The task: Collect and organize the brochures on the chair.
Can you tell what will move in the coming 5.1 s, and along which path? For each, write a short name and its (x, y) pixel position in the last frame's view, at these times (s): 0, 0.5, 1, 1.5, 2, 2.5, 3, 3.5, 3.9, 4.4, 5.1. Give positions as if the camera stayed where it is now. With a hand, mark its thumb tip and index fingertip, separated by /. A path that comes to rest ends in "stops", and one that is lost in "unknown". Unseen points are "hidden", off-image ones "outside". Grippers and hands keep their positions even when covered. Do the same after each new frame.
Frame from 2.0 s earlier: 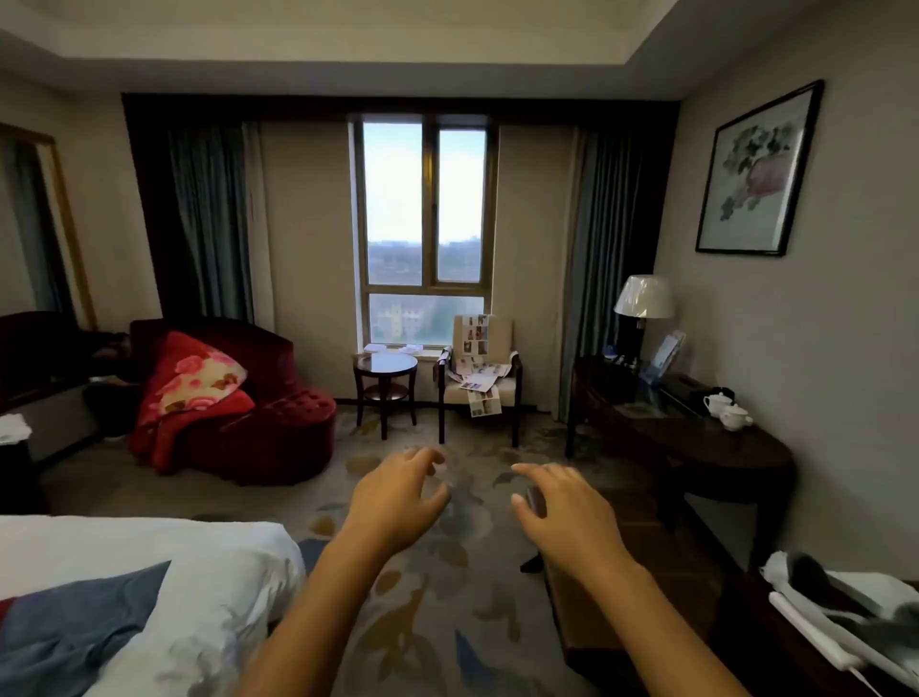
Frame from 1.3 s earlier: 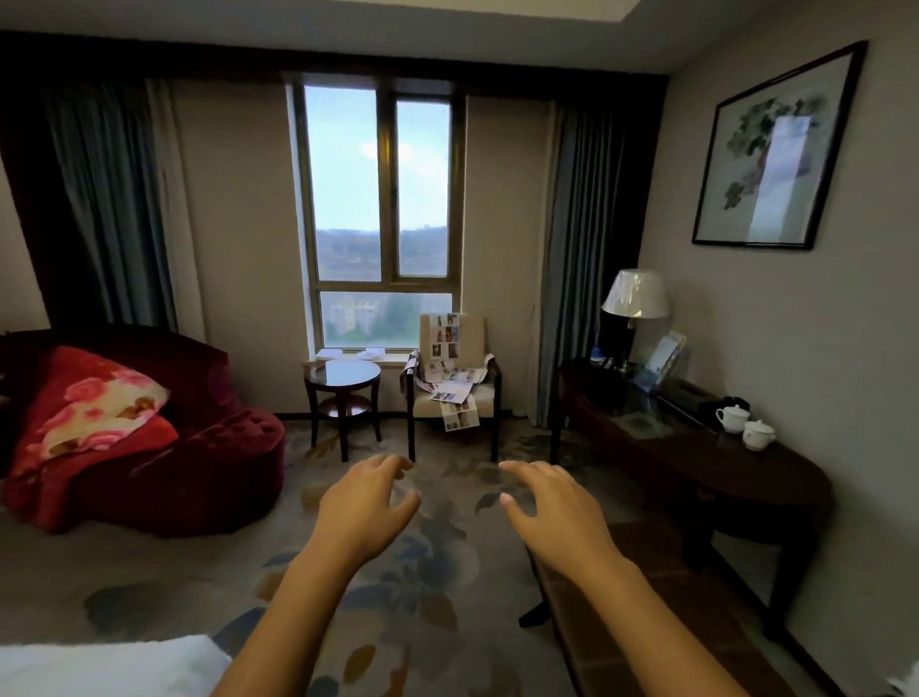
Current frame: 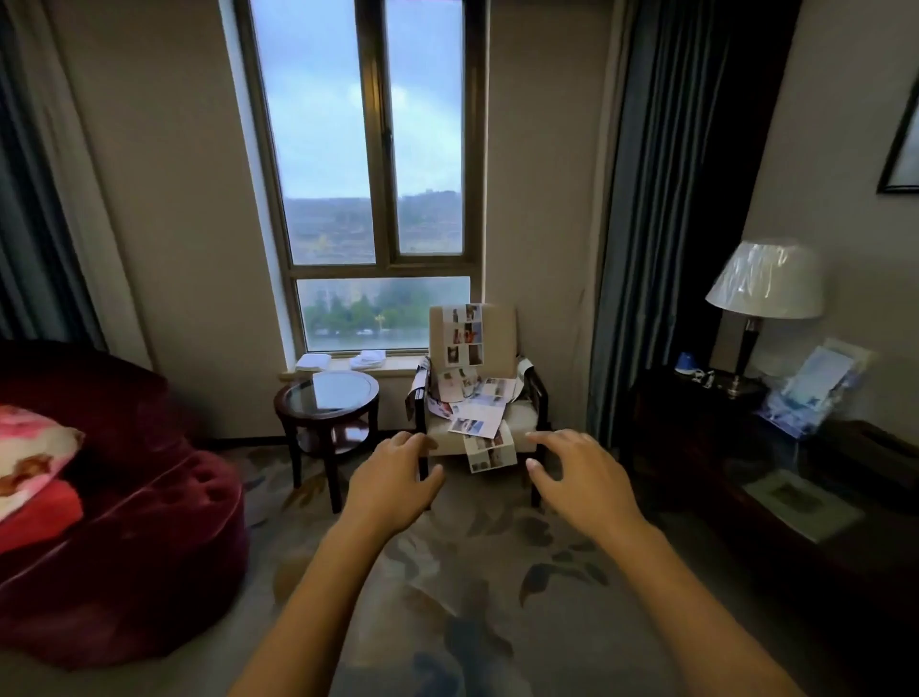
pink brochure with red temple photo: (481, 411) (481, 411) (481, 411) (481, 411) (481, 411) (481, 411) (485, 407) (484, 391) (485, 383) (489, 399) (495, 405)
left hand: (444, 459)/(438, 437) (453, 380)/(450, 369) (469, 314)/(468, 310) (456, 303)/(455, 301) (466, 311)/(466, 312) (474, 362)/(475, 359) (480, 408)/(481, 392) (475, 396)/(477, 394) (475, 384)/(472, 385) (477, 402)/(471, 392) (489, 405)/(488, 410)
right hand: (526, 456)/(525, 427) (508, 372)/(511, 358) (514, 320)/(517, 316) (495, 308)/(497, 306) (501, 313)/(503, 311) (498, 368)/(499, 362) (491, 409)/(493, 399) (495, 389)/(493, 386) (502, 393)/(498, 387) (508, 406)/(502, 400) (513, 415)/(516, 414)

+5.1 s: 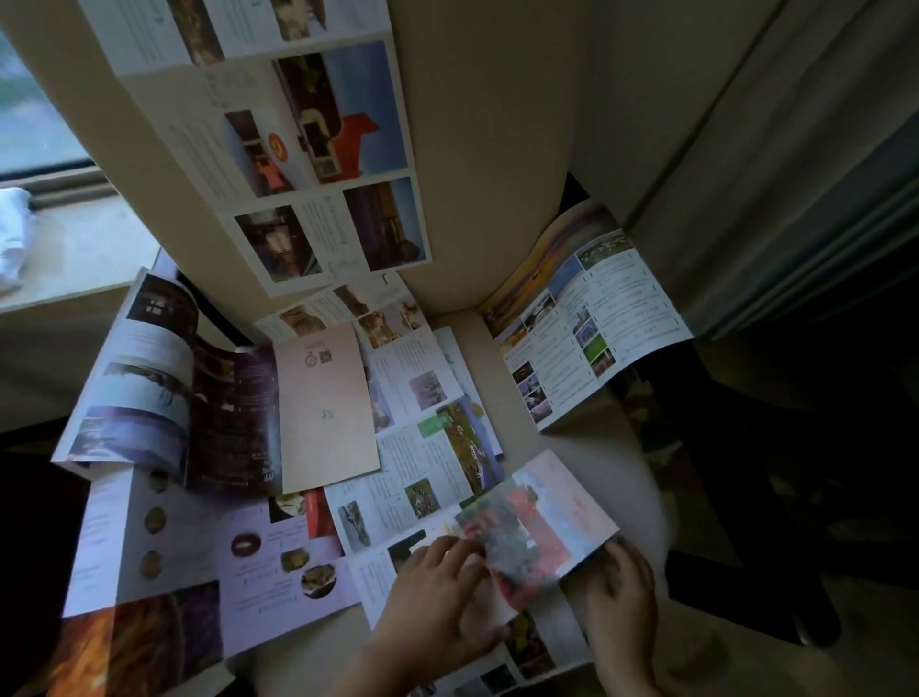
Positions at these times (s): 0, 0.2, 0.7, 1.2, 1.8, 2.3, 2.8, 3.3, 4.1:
pink brochure with red temple photo: (520, 539) (520, 545) (508, 553) (515, 574) stops
brochure with landscape cover: (584, 313) (584, 313) (584, 313) (584, 313) (601, 329) (544, 377) (473, 436) (477, 482) (452, 503)
left hand: (509, 617)/(494, 564) (478, 565)/(465, 505) (469, 542)/(456, 525) (431, 521)/(430, 489) (497, 426)/(512, 409) unknown
right hand: (596, 570)/(599, 539) (575, 555)/(575, 564) (546, 548)/(552, 546) (630, 383)/(693, 332) (688, 313)/(692, 292) unknown

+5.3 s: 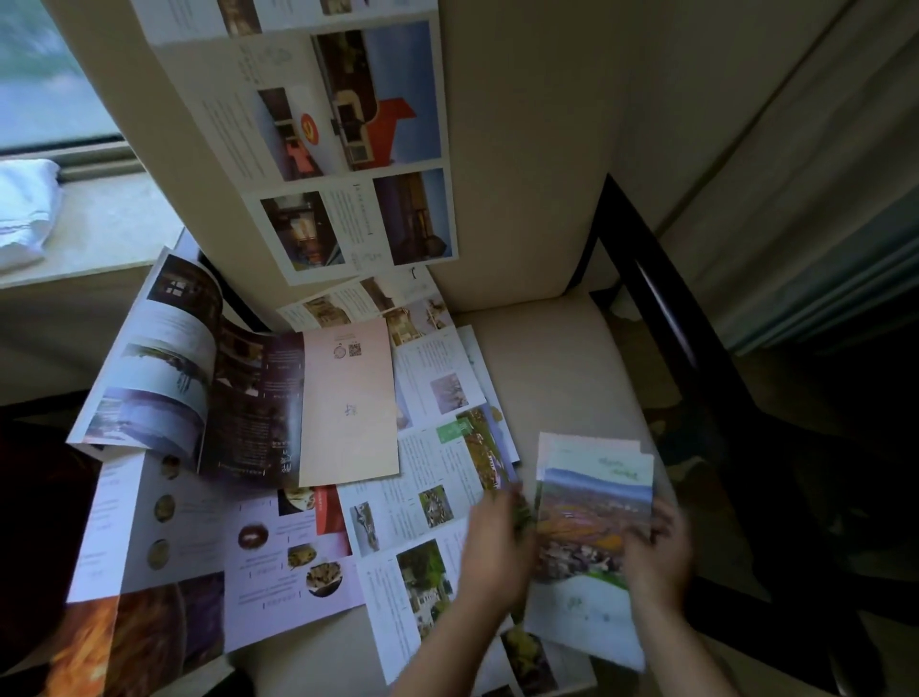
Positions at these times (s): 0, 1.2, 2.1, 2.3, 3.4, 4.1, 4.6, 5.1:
brochure with landscape cover: (592, 549) (564, 638) stops
brochure with wine jar cover: (244, 391) (165, 321) (416, 515) (407, 528) (524, 592) (583, 524) (569, 502) (569, 502)
brochure with white blossom cover: (427, 481) (427, 481) (427, 481) (427, 481) (427, 481) (427, 481) (417, 495) (404, 512)
left hand: (526, 517)/(522, 481) (119, 337)/(120, 315) (367, 528)/(361, 521) (438, 550)/(433, 534) (468, 544)/(496, 517) (396, 534)/(331, 515) unknown
right hand: (627, 529)/(645, 503) (381, 444)/(389, 419) (568, 503)/(574, 473) (539, 507)/(551, 460) (652, 482)/(568, 487) (600, 568)/(644, 536) unknown

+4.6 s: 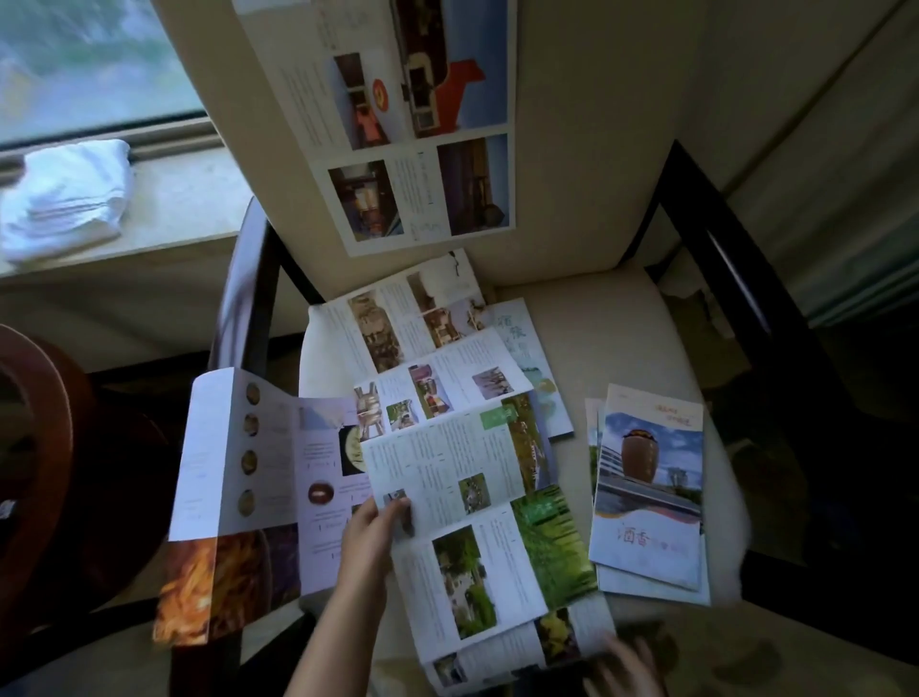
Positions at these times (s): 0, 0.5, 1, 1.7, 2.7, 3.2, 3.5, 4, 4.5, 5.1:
brochure with white blossom cover: (445, 358) (451, 415) (458, 495) (459, 450) (464, 443) (500, 469) (523, 485) (561, 512) (518, 475) (523, 491)

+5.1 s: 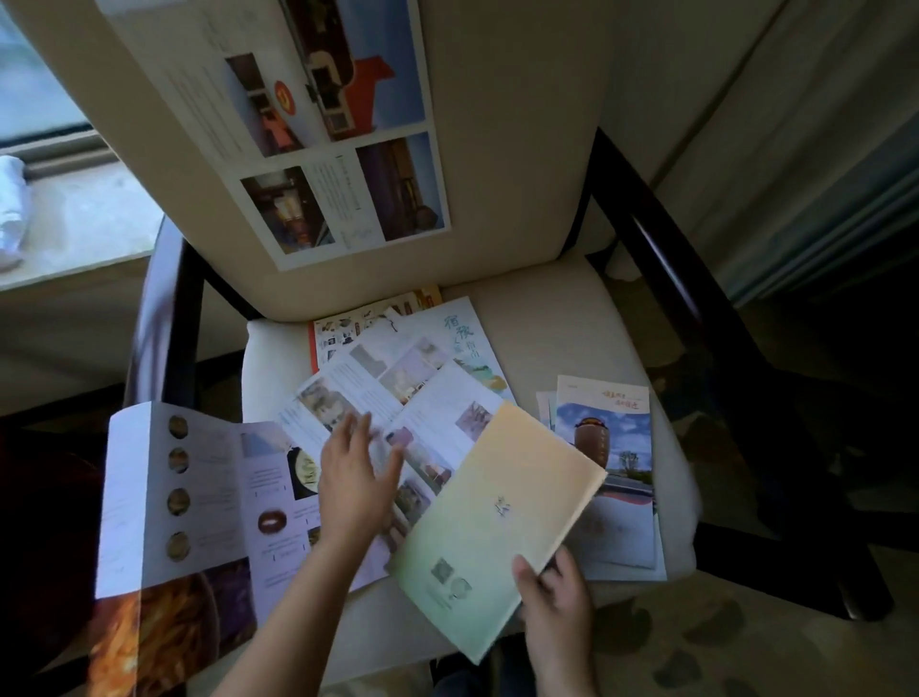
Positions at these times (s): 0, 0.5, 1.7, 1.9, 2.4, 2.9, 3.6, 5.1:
brochure with white blossom cover: (474, 496) (517, 511) (621, 486) (611, 491) (561, 448) stops
pale booklet with watercolor cover: (467, 348) (467, 348) (467, 348) (467, 348) (431, 364) (443, 362) (491, 331) (505, 341)
red safety leaflet: (352, 331) (352, 331) (352, 331) (352, 331) (352, 331) (352, 331) (388, 391) (636, 494)
left hand: (397, 441)/(363, 410) (470, 486)/(485, 473) (570, 509)/(579, 476) (431, 459)/(418, 441) (433, 417)/(409, 409) (430, 422)/(426, 403) (400, 432)/(383, 387) (596, 512)/(589, 475)
right hand: (513, 567)/(521, 539) (554, 551)/(557, 515) (639, 475)/(642, 465) (640, 483)/(658, 475) (476, 400)/(498, 371) (492, 382)/(512, 370) (496, 377)/(493, 346) (636, 510)/(665, 492)

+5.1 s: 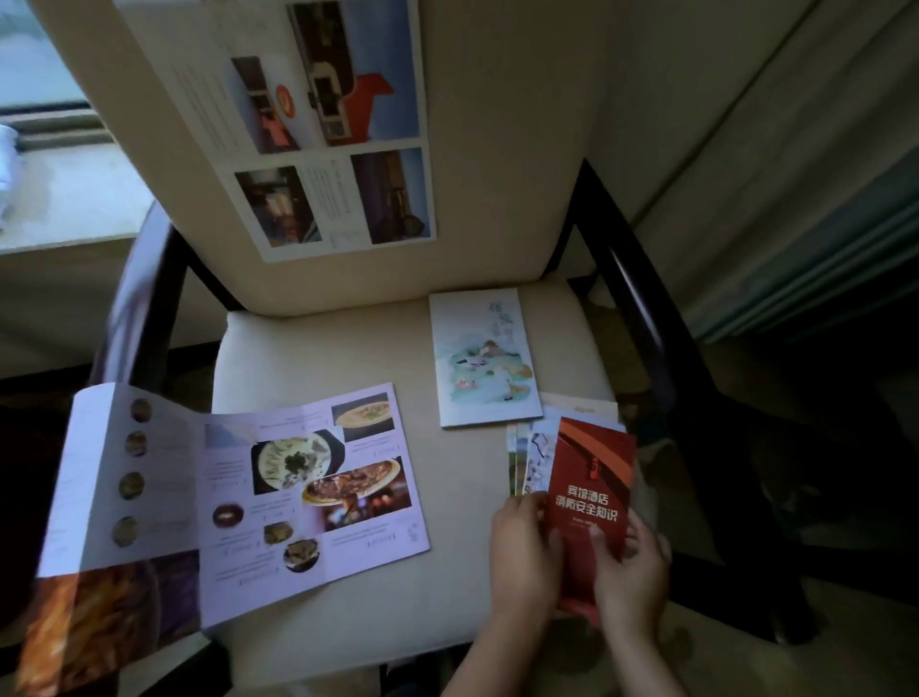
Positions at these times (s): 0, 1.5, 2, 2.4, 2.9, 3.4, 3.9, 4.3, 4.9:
red safety leaflet: (589, 510) (542, 507) stops
lavender food brochure: (215, 517) (234, 453) (433, 476) (414, 476) (402, 474) (397, 475) (340, 480) (257, 510) (359, 478)
left hand: (552, 526)/(549, 490) (68, 543)/(4, 503) (358, 518)/(308, 486) (347, 518)/(299, 513) (385, 484)/(407, 476) (430, 490)/(396, 466) (296, 497)/(302, 486) (195, 545)/(205, 508) (254, 521)/(246, 449)
right hand: (592, 528)/(621, 512) (264, 463)/(260, 428) (503, 489)/(506, 464) (475, 499)/(479, 447) (471, 466)/(465, 457) (458, 473)/(454, 456) (419, 482)/(418, 483) (371, 528)/(420, 505) (426, 490)/(429, 491)

